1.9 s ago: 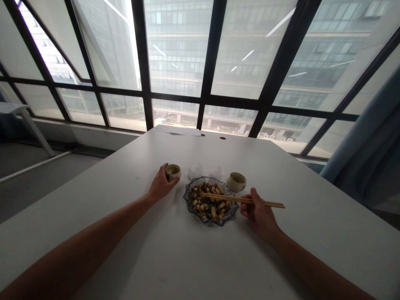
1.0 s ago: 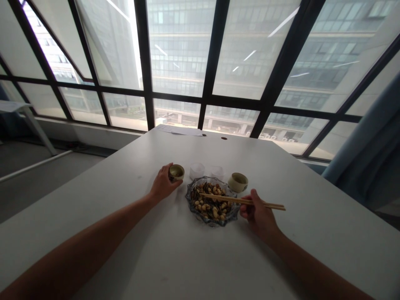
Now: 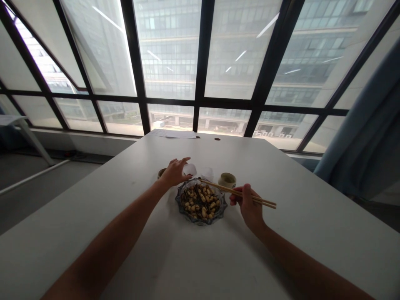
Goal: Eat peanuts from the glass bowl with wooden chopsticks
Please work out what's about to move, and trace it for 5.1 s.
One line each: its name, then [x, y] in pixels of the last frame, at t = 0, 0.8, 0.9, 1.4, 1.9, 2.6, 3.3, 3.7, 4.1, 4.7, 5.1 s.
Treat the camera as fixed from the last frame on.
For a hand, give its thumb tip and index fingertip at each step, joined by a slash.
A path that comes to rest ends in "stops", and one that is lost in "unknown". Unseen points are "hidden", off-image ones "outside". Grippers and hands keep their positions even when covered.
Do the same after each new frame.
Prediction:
pair of wooden chopsticks: [238, 193] [245, 195] [247, 194] [247, 193] [243, 190] [237, 193] [238, 193] [236, 198] [233, 204] stops
left hand: [190, 177]/[190, 159] [194, 172]/[192, 158] [191, 172]/[188, 159] [185, 172]/[180, 162] [174, 175]/[165, 165] stops
right hand: [246, 184]/[235, 191] [244, 184]/[235, 193] [246, 181]/[238, 193] [248, 176]/[241, 194] [246, 178]/[237, 190] [240, 183]/[233, 191] [236, 185]/[232, 193] [231, 191]/[229, 200] [225, 202]/[225, 207] [229, 197]/[226, 203] [227, 197]/[226, 202]

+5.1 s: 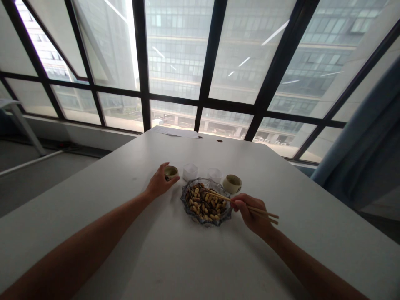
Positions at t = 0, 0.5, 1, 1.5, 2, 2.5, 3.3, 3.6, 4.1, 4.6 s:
pair of wooden chopsticks: [241, 205] [243, 208] [244, 190] [253, 189] [266, 182] [272, 184] [256, 199] [241, 200] [237, 204] [246, 205]
left hand: [178, 177]/[169, 163] [178, 178]/[170, 163] [178, 178]/[173, 162] [177, 176]/[168, 163] [211, 176]/[207, 160] [215, 177]/[221, 160] [214, 176]/[209, 162] [186, 173]/[185, 166] [178, 176]/[171, 163] [178, 177]/[166, 162]
right hand: [235, 200]/[232, 204] [236, 200]/[233, 209] [255, 176]/[247, 189] [266, 178]/[251, 187] [281, 174]/[264, 181] [287, 175]/[266, 181] [257, 178]/[250, 199] [237, 190]/[231, 200] [242, 190]/[234, 204] [252, 196]/[239, 203]

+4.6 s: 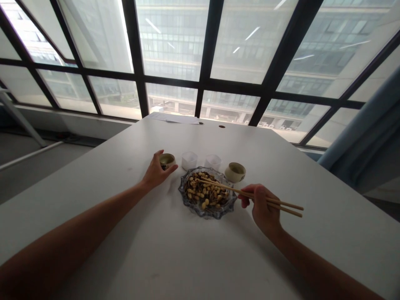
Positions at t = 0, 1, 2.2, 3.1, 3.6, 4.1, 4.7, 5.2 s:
pair of wooden chopsticks: [250, 195] [251, 198] [242, 191] [251, 190] stops
right hand: [257, 186]/[242, 193] [256, 185]/[242, 194] [249, 181]/[242, 189] [257, 176]/[250, 188] [260, 175]/[251, 188] [260, 178]/[248, 188] [262, 178]/[248, 188] [266, 176]/[248, 187]

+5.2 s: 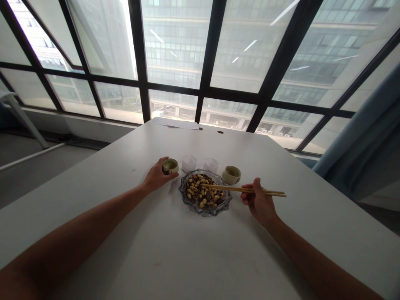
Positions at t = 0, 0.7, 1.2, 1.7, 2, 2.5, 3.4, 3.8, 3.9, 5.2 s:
pair of wooden chopsticks: [244, 190] [244, 190] [239, 190] [237, 192] [235, 194] [235, 193] [229, 165] [258, 189] [255, 192] [259, 184]
small translucent cup: [189, 163] [189, 163] [189, 163] [189, 163] [189, 160] [190, 155] [192, 159] [190, 162] [189, 161] [188, 164]
left hand: [177, 173]/[168, 157] [177, 174]/[169, 158] [176, 171]/[166, 157] [183, 164]/[177, 150] [193, 164]/[187, 150] [188, 164]/[193, 147] [194, 166]/[192, 148] [192, 167]/[188, 154] [192, 167]/[187, 154] [176, 164]/[168, 153]
right hand: [258, 178]/[243, 188] [253, 179]/[242, 189] [250, 180]/[241, 190] [247, 176]/[241, 190] [245, 177]/[240, 192] [244, 178]/[239, 192] [228, 156]/[221, 164] [256, 170]/[247, 189] [254, 172]/[247, 193] [252, 171]/[246, 182]

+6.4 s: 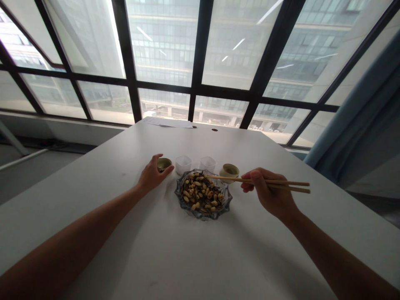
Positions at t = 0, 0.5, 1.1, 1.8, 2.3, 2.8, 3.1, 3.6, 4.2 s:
pair of wooden chopsticks: [257, 182] [254, 184] [245, 187] [246, 185] [248, 180] [243, 178] [244, 178] [252, 182] [243, 180]
right hand: [249, 171]/[243, 182] [246, 173]/[240, 183] [236, 180]/[234, 189] [241, 176]/[236, 184] [253, 166]/[241, 178] [251, 163]/[247, 177] [252, 163]/[247, 177] [263, 167]/[247, 179] [253, 166]/[246, 179]

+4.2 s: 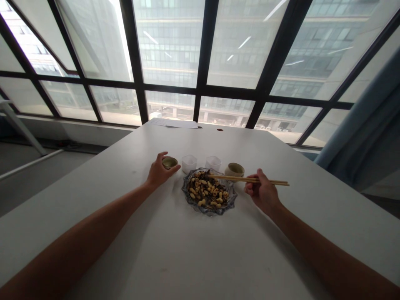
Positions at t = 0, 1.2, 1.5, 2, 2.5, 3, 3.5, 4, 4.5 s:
pair of wooden chopsticks: [249, 179] [240, 185] [262, 167] [288, 168] [286, 169] [260, 181] [255, 214] [260, 220] [253, 217]
left hand: [179, 166]/[168, 153] [193, 163]/[195, 147] [209, 159]/[203, 146] [237, 183]/[236, 165] [239, 181]/[232, 165] [195, 177]/[195, 170] [190, 183]/[187, 173] [187, 181]/[185, 174] [187, 185]/[186, 176]
right hand: [259, 165]/[252, 178] [249, 167]/[244, 183] [283, 154]/[271, 169] [309, 151]/[293, 166] [302, 154]/[280, 168] [266, 162]/[252, 180] [260, 206]/[245, 213] [270, 207]/[251, 211] [257, 206]/[242, 213]

